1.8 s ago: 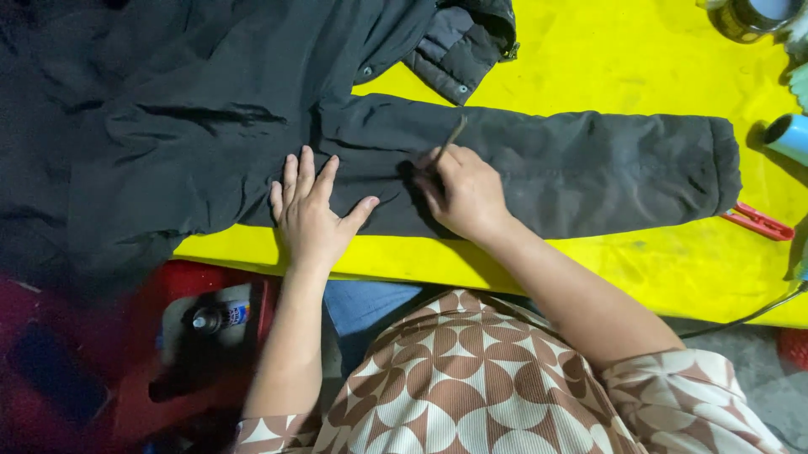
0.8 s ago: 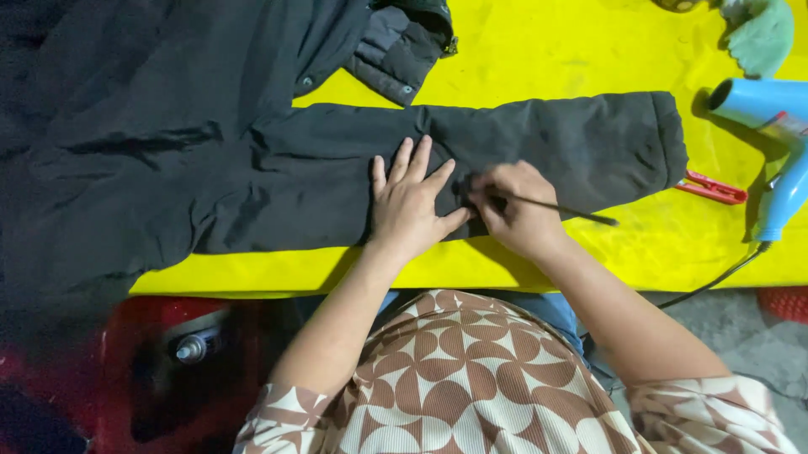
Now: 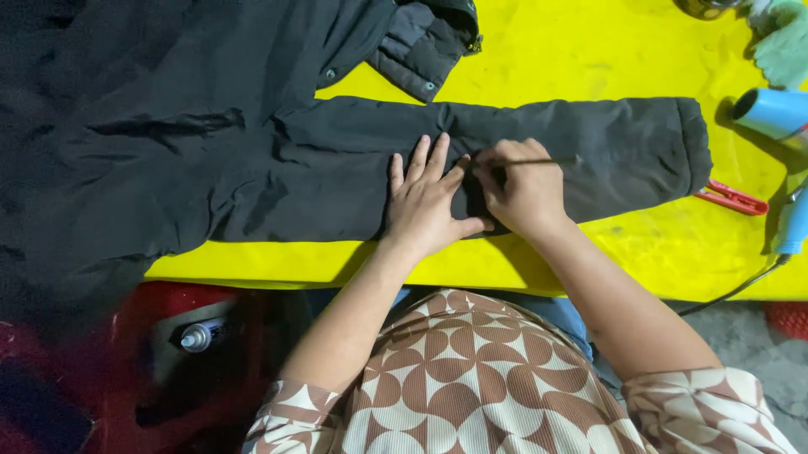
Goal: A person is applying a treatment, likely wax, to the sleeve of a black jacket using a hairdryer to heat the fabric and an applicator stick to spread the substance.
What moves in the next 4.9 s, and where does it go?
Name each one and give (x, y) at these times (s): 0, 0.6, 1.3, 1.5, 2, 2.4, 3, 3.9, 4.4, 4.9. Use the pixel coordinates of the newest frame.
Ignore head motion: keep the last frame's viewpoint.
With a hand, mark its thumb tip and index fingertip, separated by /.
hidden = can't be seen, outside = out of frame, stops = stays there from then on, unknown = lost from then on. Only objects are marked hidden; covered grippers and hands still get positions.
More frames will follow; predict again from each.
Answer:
applicator stick with cloth tip: (520, 161) (514, 160) (516, 170) (542, 226) (556, 138) outside outside (233, 143) (253, 136) (273, 153)
black jacket: (225, 129) (224, 130) (223, 130) (225, 130) (229, 124) (255, 87) (252, 85) (187, 134) stops
left hand: (483, 225)/(464, 166) (483, 227)/(464, 161) (480, 227)/(462, 160) (481, 225)/(462, 158) (486, 226)/(464, 161) (480, 223)/(470, 192) (481, 220)/(472, 192) (260, 218)/(175, 177) (264, 221)/(171, 174) (264, 219)/(139, 170)
right hand: (483, 175)/(486, 165) (479, 175)/(482, 165) (480, 171)/(487, 167) (489, 210)/(491, 202) (499, 187)/(501, 175) outside outside (219, 161)/(215, 152) (242, 199)/(243, 186) (256, 202)/(249, 185)

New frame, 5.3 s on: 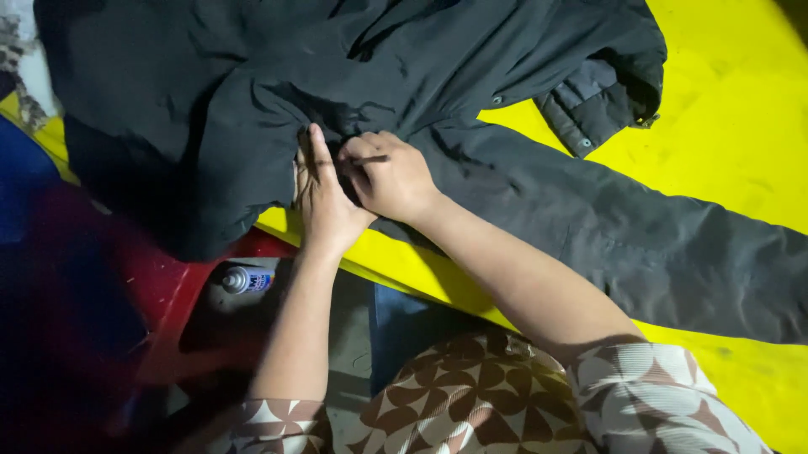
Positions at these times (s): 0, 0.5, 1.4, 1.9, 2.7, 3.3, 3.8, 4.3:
applicator stick with cloth tip: (365, 160) (363, 161) (436, 119) (442, 125) (417, 129) (407, 135) (452, 114) (472, 109)
left hand: (386, 200)/(311, 126) (385, 200)/(314, 128) (396, 206)/(313, 129) (396, 204)/(319, 129) (390, 205)/(320, 130) (389, 206)/(322, 132) (396, 203)/(363, 147) (396, 199)/(368, 157)
right hand: (352, 166)/(350, 157) (351, 172)/(354, 161) (423, 124)/(429, 114) (430, 116)/(432, 114) (384, 142)/(393, 127) (379, 152)/(385, 141) (426, 119)/(435, 110) (442, 117)/(452, 108)

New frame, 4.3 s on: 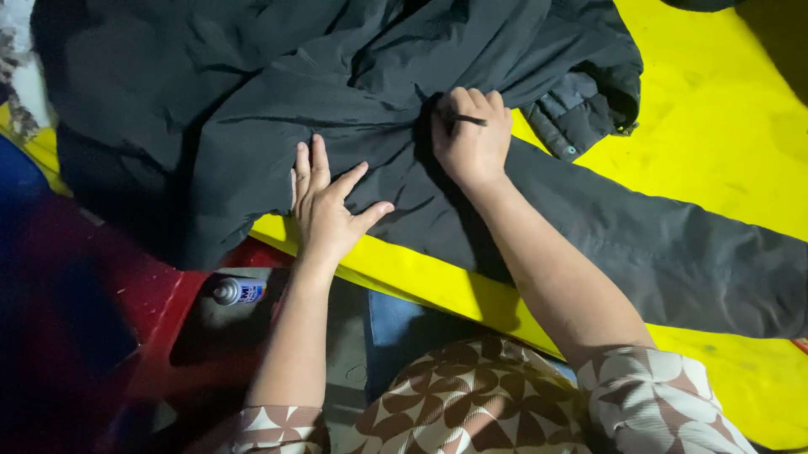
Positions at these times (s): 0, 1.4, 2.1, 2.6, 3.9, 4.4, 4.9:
applicator stick with cloth tip: (463, 119) (410, 145) (346, 174) (345, 176) (384, 168) (377, 177) (393, 162)
left hand: (391, 206)/(364, 165) (325, 205)/(308, 166) (328, 222)/(308, 161) stops
right hand: (434, 127)/(443, 117) (378, 162)/(380, 151) (327, 182)/(331, 171) (330, 179)/(334, 173) (329, 193)/(332, 182) (327, 192)/(330, 183) (339, 172)/(341, 170)

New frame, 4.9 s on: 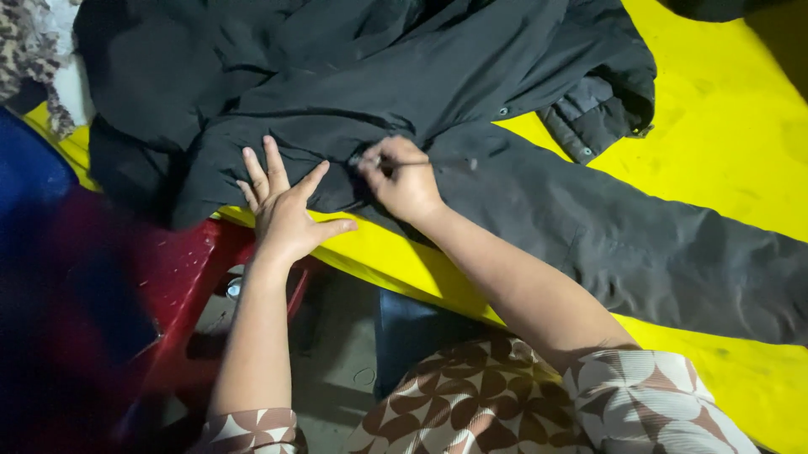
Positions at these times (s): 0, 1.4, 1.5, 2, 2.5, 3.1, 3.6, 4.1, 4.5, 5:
applicator stick with cloth tip: (412, 164) (476, 142) (476, 135) (426, 156) (557, 187) (522, 203) (510, 190) (653, 201) (591, 218) (657, 248)
black jacket: (367, 116) (368, 113) (369, 114) (369, 113) (377, 116) (386, 112) (385, 110) (396, 106) (405, 111) (421, 111)
left hand: (350, 222)/(324, 161) (411, 194)/(375, 135) (411, 194)/(376, 137) (408, 196)/(381, 141) (413, 194)/(388, 140) (470, 214)/(446, 173) (473, 212)/(446, 170) (478, 211)/(450, 169) (540, 261)/(539, 227) (542, 263)/(541, 228)
right hand: (359, 173)/(361, 171) (449, 142)/(456, 138) (446, 144)/(455, 139) (404, 163)/(411, 154) (513, 213)/(525, 202) (509, 211)/(527, 206) (499, 206)/(514, 201) (589, 223)/(597, 214) (556, 233)/(564, 224) (599, 247)/(609, 237)

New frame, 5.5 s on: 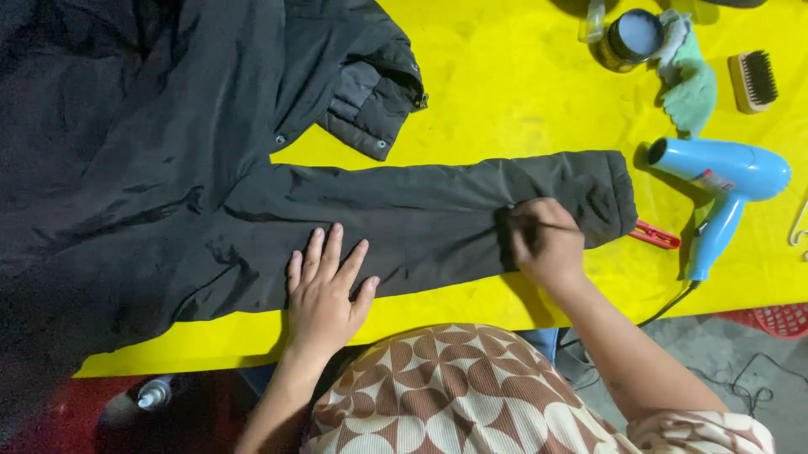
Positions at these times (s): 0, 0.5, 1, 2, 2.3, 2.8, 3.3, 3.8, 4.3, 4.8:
applicator stick with cloth tip: (545, 224) (429, 210) (673, 107) (542, 73) stops
small clear spray bottle: (593, 21) (593, 21) (593, 21) (589, 71) (575, 158) (564, 161) (599, 185) (627, 204) (594, 188) (603, 201)
black jacket: (177, 189) (187, 189) (205, 151) (195, 134) (199, 123) (215, 131) (241, 124) (240, 129) (216, 133) (217, 136)
left hand: (375, 283)/(366, 246) (368, 278)/(345, 228) (349, 243)/(321, 189) (344, 220)/(318, 169) (351, 214)/(329, 165) (357, 214)/(333, 172) (533, 222)/(539, 179) (524, 220)/(526, 184) (484, 209)/(484, 187) (485, 213)/(486, 191)
right hand: (508, 235)/(514, 222) (432, 226)/(439, 220) (602, 154)/(607, 148) (594, 70)/(596, 35) (584, 165)/(575, 123) (576, 153)/(564, 125) (588, 188)/(609, 153) (612, 209)/(631, 176) (582, 200)/(592, 167) (590, 203)/(602, 174)

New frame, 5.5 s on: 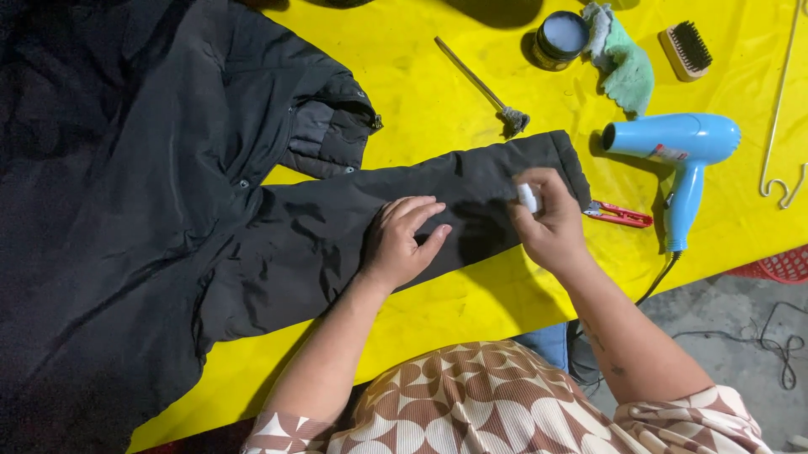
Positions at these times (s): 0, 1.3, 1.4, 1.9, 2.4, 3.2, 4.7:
small clear spray bottle: (528, 198) (604, 180) (598, 184) (531, 203) (486, 194) (353, 236) (211, 319)
black jacket: (172, 218) (174, 216) (173, 216) (170, 220) (158, 230) (134, 261) (132, 273)
left hand: (448, 230)/(446, 210) (450, 233)/(447, 210) (451, 233)/(447, 212) (454, 245)/(449, 218) (442, 274)/(422, 227) (396, 296)/(364, 248) (266, 328)/(206, 286)
right hand: (515, 206)/(518, 178) (587, 189)/(590, 160) (588, 189)/(589, 158) (529, 204)/(518, 183) (489, 196)/(470, 178) (364, 240)/(340, 231) (226, 311)/(189, 318)

